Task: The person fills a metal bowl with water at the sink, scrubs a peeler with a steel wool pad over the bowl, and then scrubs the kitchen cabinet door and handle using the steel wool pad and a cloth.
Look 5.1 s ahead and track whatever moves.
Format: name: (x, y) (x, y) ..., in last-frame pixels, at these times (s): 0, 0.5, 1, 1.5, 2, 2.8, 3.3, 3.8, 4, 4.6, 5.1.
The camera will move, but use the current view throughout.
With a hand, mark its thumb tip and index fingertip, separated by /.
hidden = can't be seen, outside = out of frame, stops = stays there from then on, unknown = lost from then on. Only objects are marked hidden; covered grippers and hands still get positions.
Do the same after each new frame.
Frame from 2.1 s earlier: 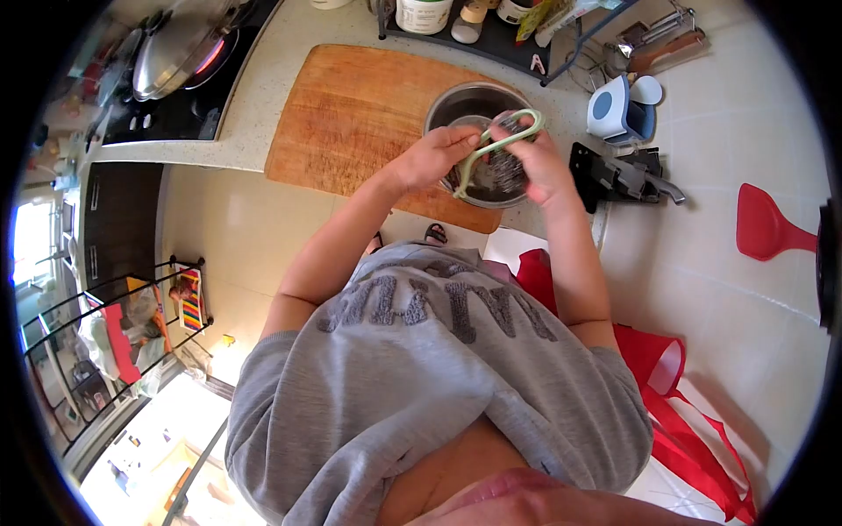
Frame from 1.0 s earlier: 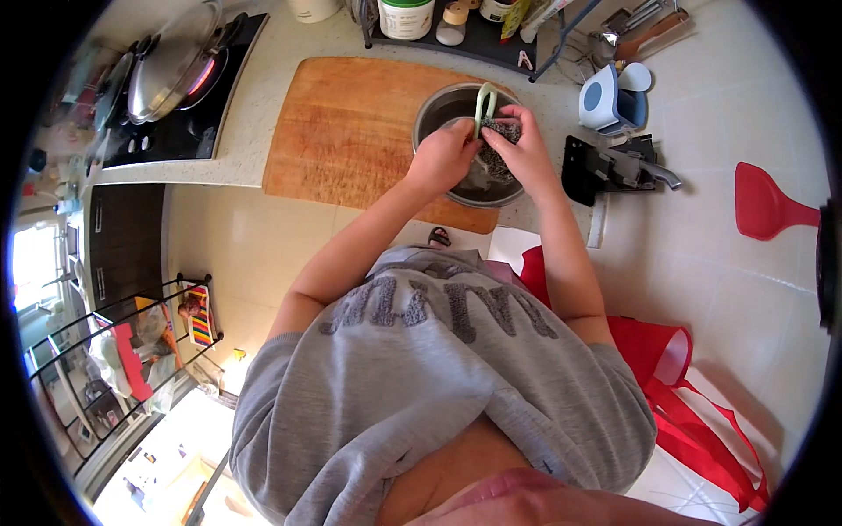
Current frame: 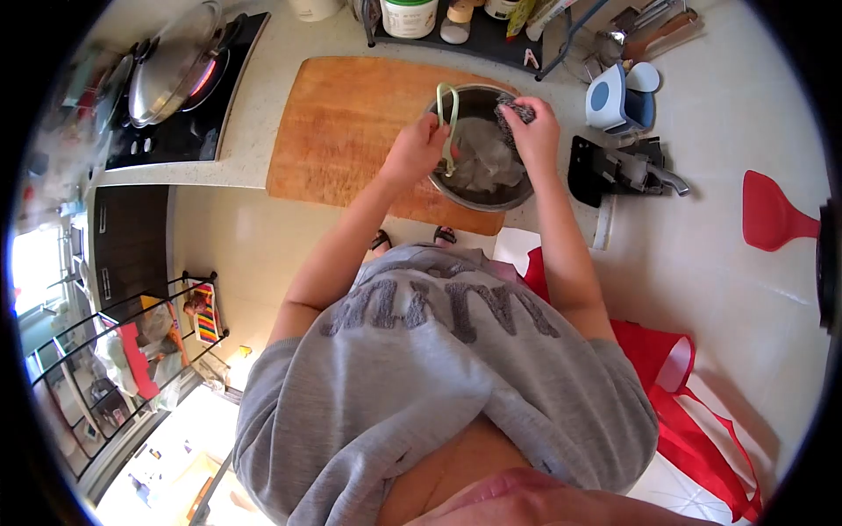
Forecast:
light green peeler: (447, 129) (464, 134) (480, 124) (466, 144) (480, 116) (477, 110) (479, 125) (454, 129) (474, 109) (484, 137) (467, 133)
steel wool pad: (513, 114) (494, 129) (498, 131) (498, 123) (493, 138) (497, 125) (504, 124) (511, 137) (480, 134) (515, 119) (506, 138)
left hand: (447, 133)/(444, 132) (462, 140)/(467, 134) (471, 147)/(472, 134) (467, 147)/(476, 144) (469, 150)/(463, 137) (468, 141)/(470, 128) (468, 154)/(471, 144) (465, 144)/(465, 140) (473, 156)/(469, 155) (475, 163)/(472, 157) (469, 125)/(471, 125)
right hand: (501, 113)/(514, 107) (482, 132)/(484, 121) (486, 125)/(488, 119) (491, 128)/(496, 107) (482, 119)/(492, 115) (484, 121)/(490, 114) (492, 112)/(497, 110) (496, 135)/(499, 127) (474, 131)/(477, 120) (506, 101)/(510, 99) (498, 129)/(505, 124)

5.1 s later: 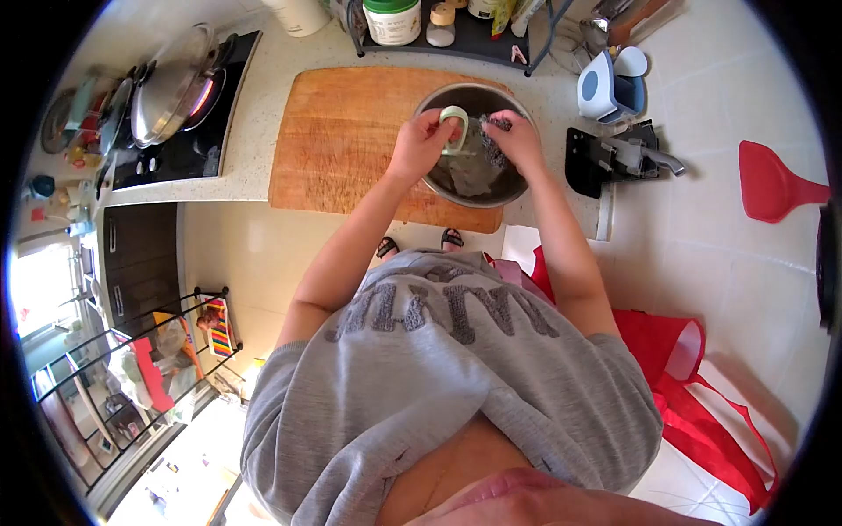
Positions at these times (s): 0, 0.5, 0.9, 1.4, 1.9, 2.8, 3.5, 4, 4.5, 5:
light green peeler: (454, 131) (448, 130) (443, 129) (437, 127) (435, 113) (483, 139) (505, 57) (481, 37) (496, 44) (496, 44)
steel wool pad: (496, 134) (462, 118) (451, 121) (491, 127) (484, 142) hidden (487, 164) stops
left hand: (455, 123)/(458, 123) (457, 127)/(450, 138) (450, 133)/(444, 141) (433, 125)/(438, 116) (402, 103)/(411, 98) (435, 163)/(423, 128) (410, 163)/(413, 147) (381, 188)/(379, 176) (420, 180)/(421, 167) (300, 205)/(292, 201)
right hand: (487, 126)/(494, 120) (456, 110)/(464, 104) (444, 113)/(453, 108) (480, 121)/(488, 119) (475, 140)/(482, 131) (486, 131)/(478, 150) (507, 52)/(515, 53) (498, 33)/(503, 37) (518, 86)/(519, 86) (540, 167)/(531, 169)

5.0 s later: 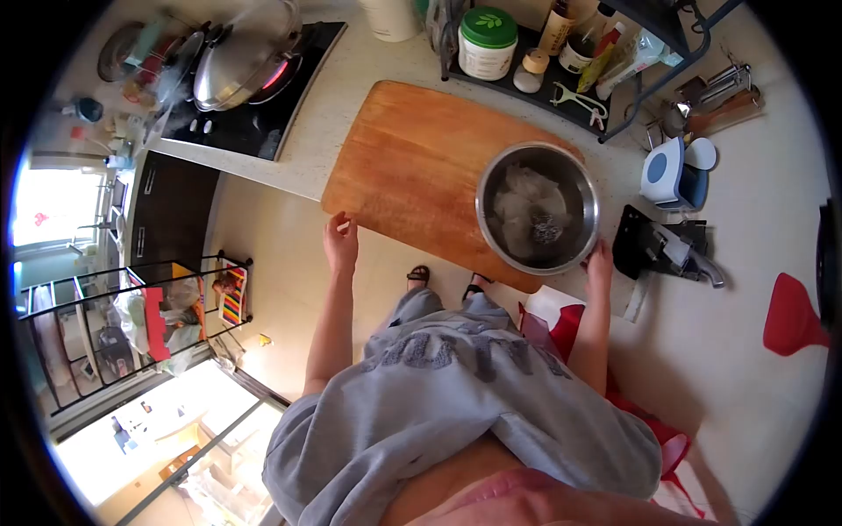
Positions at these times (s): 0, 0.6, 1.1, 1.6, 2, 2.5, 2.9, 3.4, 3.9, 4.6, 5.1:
metal bowl: (537, 208) (537, 208) (534, 223) (539, 276) (505, 376) (480, 337) (484, 316) (475, 312) (442, 311) (432, 304) (440, 295)
left hand: (354, 218)/(347, 211) (373, 259)/(373, 253) (402, 298)/(402, 292) (439, 281)/(441, 277) (467, 333)/(468, 325) (449, 339)/(452, 335) (452, 319)/(448, 321) (446, 293)/(452, 299) (415, 321)/(418, 319) (417, 307)/(426, 298) (425, 285)/(421, 272)
right hand: (592, 241)/(583, 239) (573, 270)/(573, 264) (558, 258)/(547, 253) (542, 329)/(543, 321) (501, 412)/(508, 403) (490, 361)/(490, 357) (489, 341)/(492, 336) (474, 340)/(475, 334) (451, 338)/(452, 336) (441, 333)/(442, 330) (451, 321)/(452, 315)

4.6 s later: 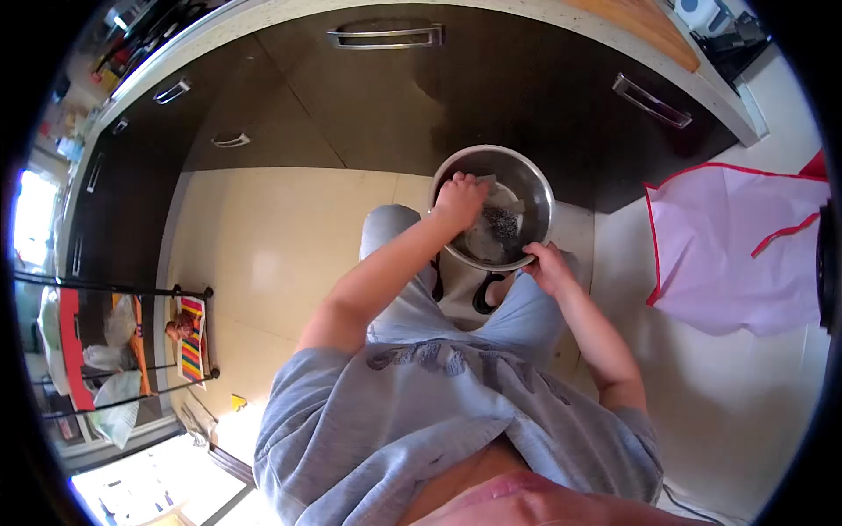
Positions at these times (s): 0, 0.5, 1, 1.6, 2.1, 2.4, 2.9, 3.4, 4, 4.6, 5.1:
metal bowl: (492, 208) (492, 216) (475, 214) (430, 203) (434, 196) (443, 195) (524, 230) (518, 224) (360, 231) (337, 310) (332, 313)
left hand: (470, 209)/(482, 189) (466, 195)/(455, 178) (436, 195)/(429, 189) (384, 198)/(380, 205) (365, 207)/(362, 215) (396, 205)/(396, 206) (490, 213)/(487, 216) (481, 208)/(479, 214) (341, 253)/(345, 254) (332, 333)/(336, 334) (325, 321)/(320, 320)
right hand: (527, 246)/(525, 243) (527, 241)/(522, 235) (511, 233)/(509, 230) (467, 210)/(468, 207) (452, 195)/(453, 192) (494, 203)/(493, 190) (551, 262)/(549, 257) (539, 244)/(539, 245) (496, 225)/(506, 219) (512, 239)/(519, 239) (510, 237)/(515, 239)

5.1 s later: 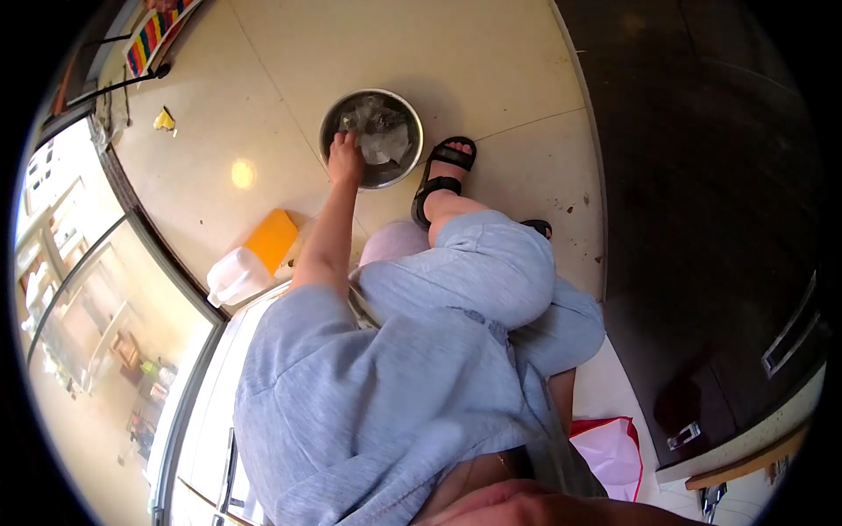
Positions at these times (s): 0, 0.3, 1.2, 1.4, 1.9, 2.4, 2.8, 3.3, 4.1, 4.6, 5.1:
steel wool pad: (378, 122) (378, 122) (378, 122) (378, 122) (378, 122) (383, 131) (380, 151) (328, 153) (360, 153) (350, 158) (355, 170)
left hand: (357, 145)/(350, 134) (356, 141)/(352, 142) (322, 136)/(331, 133) (323, 131)/(334, 139) (362, 144)/(357, 138) (378, 137)/(374, 127) (395, 159)/(378, 141) (326, 165)/(320, 156) (351, 156)/(351, 141) (345, 160)/(347, 156) (354, 161)/(342, 151)
right hand: (580, 314)/(578, 308) (579, 316)/(575, 309) (572, 337)/(564, 329) (573, 339)/(568, 329) (567, 345)/(561, 335) (568, 348)/(560, 340) (566, 345)/(558, 337) (563, 340)/(555, 333) (560, 339)/(555, 333) (637, 369)/(643, 355) (612, 364)/(616, 349)

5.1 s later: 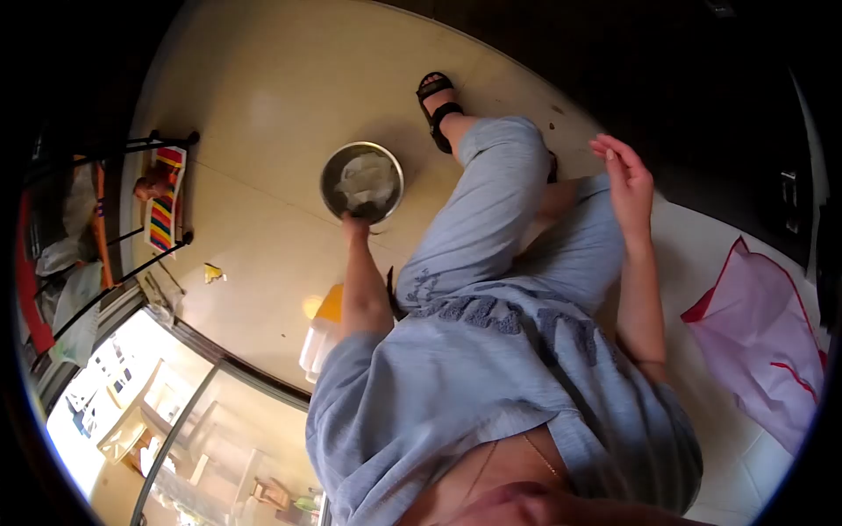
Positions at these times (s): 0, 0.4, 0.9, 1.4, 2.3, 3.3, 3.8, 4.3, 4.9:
steel wool pad: (364, 210) (360, 204) (446, 46) (559, 30) (535, 13) hidden hidden hidden hidden
small white cloth: hidden hidden (467, 114) (720, 21) outside (636, 92) (633, 72) (627, 77) (642, 85)
left hand: (359, 204)/(346, 204) (360, 214)/(355, 210) (419, 76)/(450, 65) (549, 30)/(553, 30) (537, 12)/(529, 4) unknown
right hand: (613, 148)/(603, 134) (581, 129)/(568, 117) (489, 126)/(490, 94) (716, 38)/(726, 25) (704, 8)/outside (636, 102)/(639, 92) (638, 83)/(637, 74) (633, 83)/(631, 77) (647, 94)/(646, 85)

